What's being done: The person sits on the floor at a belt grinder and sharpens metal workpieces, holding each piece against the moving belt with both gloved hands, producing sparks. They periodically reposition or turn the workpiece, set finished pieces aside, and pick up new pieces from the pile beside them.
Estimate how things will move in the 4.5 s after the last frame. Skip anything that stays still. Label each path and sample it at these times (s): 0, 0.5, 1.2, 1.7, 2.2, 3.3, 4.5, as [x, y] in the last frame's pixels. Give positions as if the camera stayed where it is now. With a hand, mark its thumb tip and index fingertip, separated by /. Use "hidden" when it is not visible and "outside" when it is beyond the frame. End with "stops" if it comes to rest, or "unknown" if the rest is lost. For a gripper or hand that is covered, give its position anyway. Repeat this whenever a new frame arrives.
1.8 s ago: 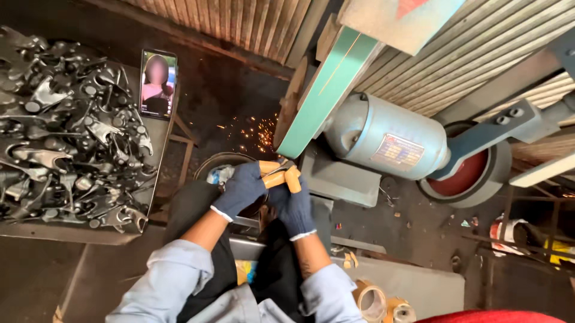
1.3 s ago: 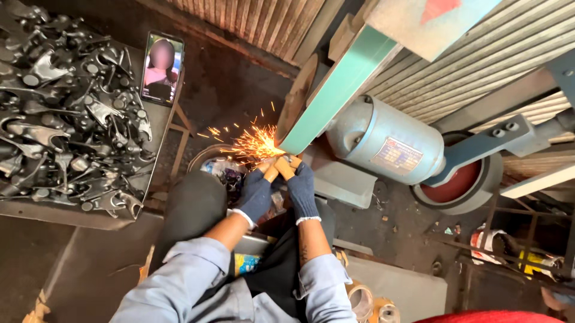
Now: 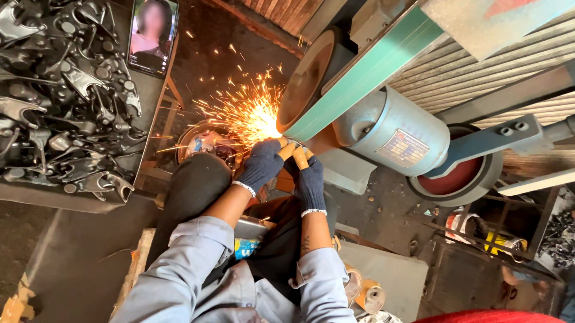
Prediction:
forked metal workpiece: [292, 144] [285, 165] [281, 142] [284, 168] [280, 189] [280, 167] [304, 138]
left hand: [291, 146]/[287, 144] [284, 182]/[286, 160] [281, 161]/[287, 153] [277, 190]/[288, 159] [284, 217]/[285, 184] [278, 186]/[286, 171] [301, 150]/[301, 146]
right hand: [299, 151]/[293, 146] [279, 177]/[281, 162] [276, 157]/[273, 148] [270, 187]/[288, 161] [283, 189]/[268, 184] [275, 181]/[282, 157] [314, 137]/[306, 135]

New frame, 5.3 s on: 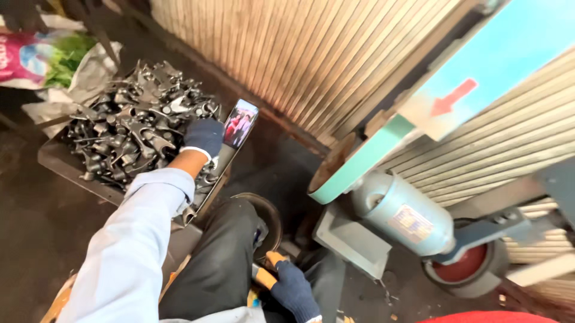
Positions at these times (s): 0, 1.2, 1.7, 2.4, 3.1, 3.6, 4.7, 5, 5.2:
forked metal workpiece: hidden hidden hidden [285, 243] [297, 249] [297, 249] [284, 243] [287, 246] [289, 249]
left hand: [218, 129]/[218, 131] [238, 149]/[240, 140] [233, 139]/[233, 133] [284, 251]/[281, 250] [286, 268]/[290, 250] [286, 273]/[287, 256] [289, 245]/[288, 253] [287, 250]/[288, 256] [284, 257]/[290, 254]
right hand: [261, 275]/[271, 254] [246, 267]/[250, 253] [247, 267]/[250, 253] [289, 252]/[282, 241] [298, 257]/[289, 250] [304, 252]/[292, 246] outside/[419, 296] [386, 301]/[391, 272] [324, 262]/[317, 248]

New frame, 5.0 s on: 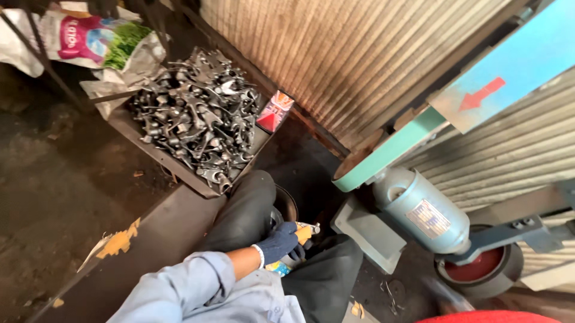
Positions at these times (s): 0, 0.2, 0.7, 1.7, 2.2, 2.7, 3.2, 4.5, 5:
forked metal workpiece: [309, 228] [311, 231] [330, 206] [338, 211] [346, 210] [335, 209] [329, 204] [334, 206] [337, 209]
left hand: [309, 231]/[309, 238] [307, 237]/[311, 236] [322, 214]/[320, 204] [326, 214]/[328, 210] [344, 214]/[345, 210] [331, 216]/[333, 216] [325, 213]/[320, 210] [333, 206]/[330, 205] [339, 211]/[336, 213]
right hand: [406, 270]/[412, 246] [345, 242]/[339, 230] [324, 213]/[321, 206] [341, 217]/[336, 214] [353, 218]/[347, 215] [335, 215]/[333, 208] [335, 201]/[326, 200] [337, 212]/[330, 211] [344, 218]/[337, 214]

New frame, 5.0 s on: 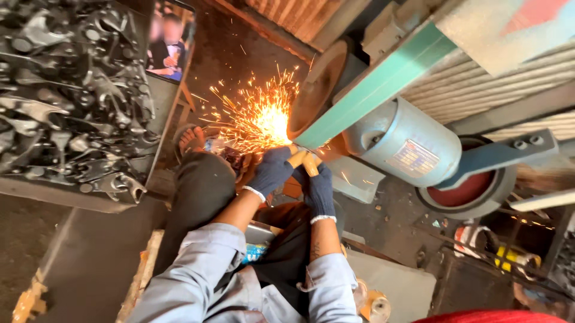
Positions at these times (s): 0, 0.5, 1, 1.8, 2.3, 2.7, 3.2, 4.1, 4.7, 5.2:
forked metal workpiece: [301, 149] [306, 156] [297, 167] [298, 169] [291, 189] [292, 190] [289, 149] [288, 147] [310, 148] [261, 176]
left hand: [303, 154]/[300, 154] [302, 170]/[301, 163] [297, 191]/[305, 176] [296, 196]/[297, 169] [294, 217]/[295, 184] [295, 213]/[306, 173] [292, 156]/[294, 158] [270, 158]/[269, 149] [311, 161]/[314, 163] [128, 147]/[110, 117]
right hand: [311, 159]/[302, 153] [304, 174]/[302, 160] [294, 184]/[295, 159] [284, 185]/[290, 162] [294, 202]/[281, 190] [291, 200]/[281, 186] [286, 161]/[280, 159] [286, 155]/[281, 156] [320, 148]/[309, 145] [269, 185]/[274, 170]

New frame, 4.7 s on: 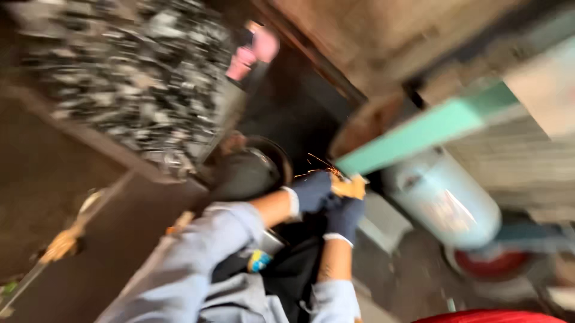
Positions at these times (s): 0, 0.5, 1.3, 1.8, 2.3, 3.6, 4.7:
forked metal workpiece: [346, 179] [294, 193] hidden hidden hidden hidden hidden
forked metal workpiece: hidden hidden [288, 198] [325, 182] [329, 175] [345, 188] [329, 175]
left hand: [344, 191]/[346, 194] [196, 132]/[191, 105] [282, 210]/[279, 179] [313, 193]/[312, 184] [319, 180]/[321, 184] [337, 193]/[339, 191] [320, 182]/[317, 178]
right hand: [355, 182]/[345, 177] [300, 202]/[308, 191] [290, 212]/[307, 193] [329, 190]/[315, 183] [333, 183]/[325, 178] [358, 194]/[356, 191] [337, 183]/[326, 173]

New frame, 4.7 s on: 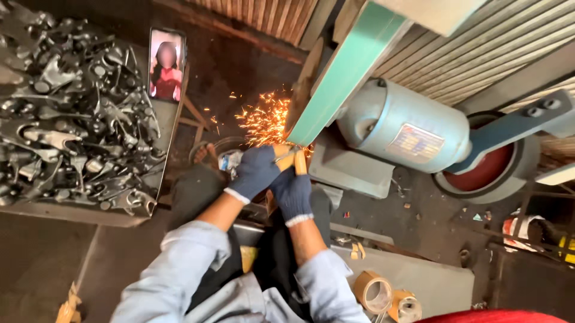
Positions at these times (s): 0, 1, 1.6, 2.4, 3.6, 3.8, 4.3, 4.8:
forked metal workpiece: [293, 150] [298, 147] [307, 150] [290, 176] [294, 177] [290, 195] [294, 153] [297, 175]
left hand: [288, 160]/[285, 157] [295, 148]/[294, 147] [303, 156]/[303, 154] [280, 199]/[288, 168] [297, 199]/[288, 159] [299, 221]/[295, 188] [293, 162]/[299, 162] [294, 192]/[302, 171]
right hand: [302, 155]/[288, 149] [299, 152]/[294, 151] [312, 157]/[306, 154] [283, 188]/[290, 178] [289, 187]/[285, 172] [295, 195]/[280, 190] [280, 160]/[278, 160] [295, 181]/[293, 167]

